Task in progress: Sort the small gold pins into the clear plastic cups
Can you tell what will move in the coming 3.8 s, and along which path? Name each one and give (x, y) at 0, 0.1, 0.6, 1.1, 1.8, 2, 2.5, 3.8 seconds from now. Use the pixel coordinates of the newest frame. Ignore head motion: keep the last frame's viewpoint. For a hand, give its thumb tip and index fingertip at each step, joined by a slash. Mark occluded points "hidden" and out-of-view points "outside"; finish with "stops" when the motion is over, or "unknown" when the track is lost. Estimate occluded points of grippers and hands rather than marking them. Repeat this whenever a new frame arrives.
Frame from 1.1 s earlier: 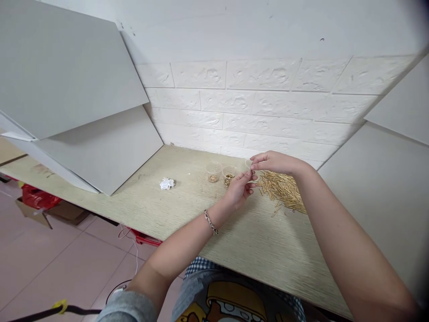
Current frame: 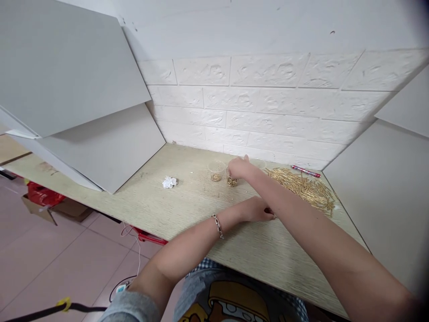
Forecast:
right hand: (234, 177)/(231, 176) (233, 175)/(230, 174) (232, 177)/(231, 178) (240, 165)/(237, 168) (267, 179)/(265, 179) stops

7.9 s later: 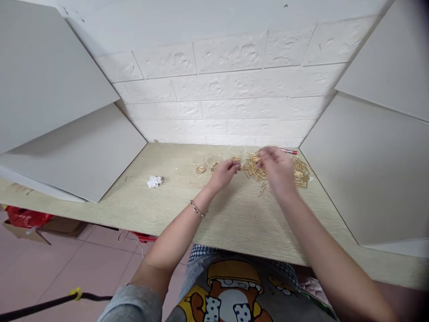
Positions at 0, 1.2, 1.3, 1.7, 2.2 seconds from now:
right hand: (258, 156)/(254, 155) (246, 170)/(244, 169) stops

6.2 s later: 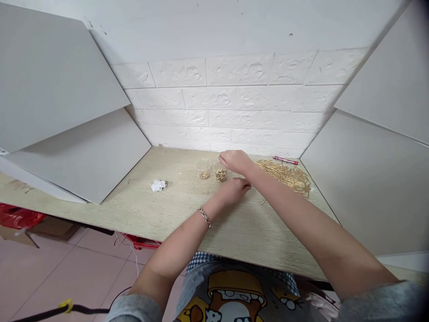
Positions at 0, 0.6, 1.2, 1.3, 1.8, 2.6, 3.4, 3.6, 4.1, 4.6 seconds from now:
right hand: (223, 158)/(225, 162) (255, 175)/(254, 174) (254, 177)/(252, 177) stops

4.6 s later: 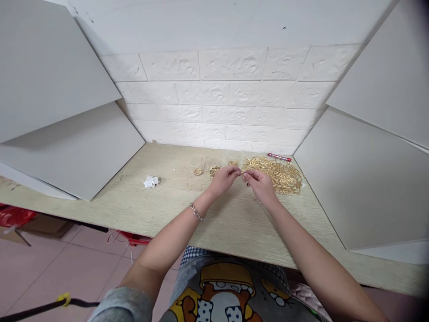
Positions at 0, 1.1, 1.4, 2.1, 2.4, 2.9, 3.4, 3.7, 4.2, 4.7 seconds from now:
left hand: (240, 173)/(241, 175) (239, 175)/(242, 178) (239, 175)/(243, 178) (239, 175)/(243, 178) (240, 173)/(242, 177) (240, 172)/(242, 176) (243, 171)/(244, 177) (241, 170)/(243, 176) (243, 174)/(246, 176) (242, 177)/(246, 183)

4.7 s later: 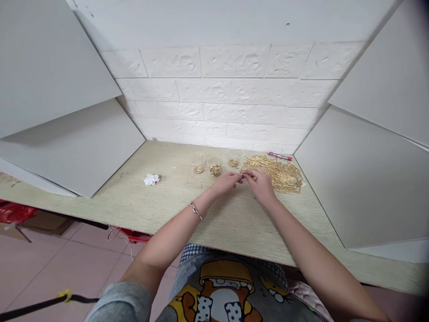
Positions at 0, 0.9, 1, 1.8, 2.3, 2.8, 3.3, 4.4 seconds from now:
left hand: (243, 175)/(246, 182) (237, 169)/(242, 172) (236, 170)/(241, 169) (247, 177)/(245, 180) (244, 178)/(243, 181) (235, 176)/(242, 174) (234, 175)/(244, 173) (242, 174)/(246, 178)
right hand: (245, 175)/(242, 176) (241, 176)/(241, 179) (244, 173)/(243, 176) (247, 170)/(246, 174) (245, 172)/(248, 180) (242, 176)/(240, 180) (242, 177)/(240, 182) (250, 168)/(251, 178)

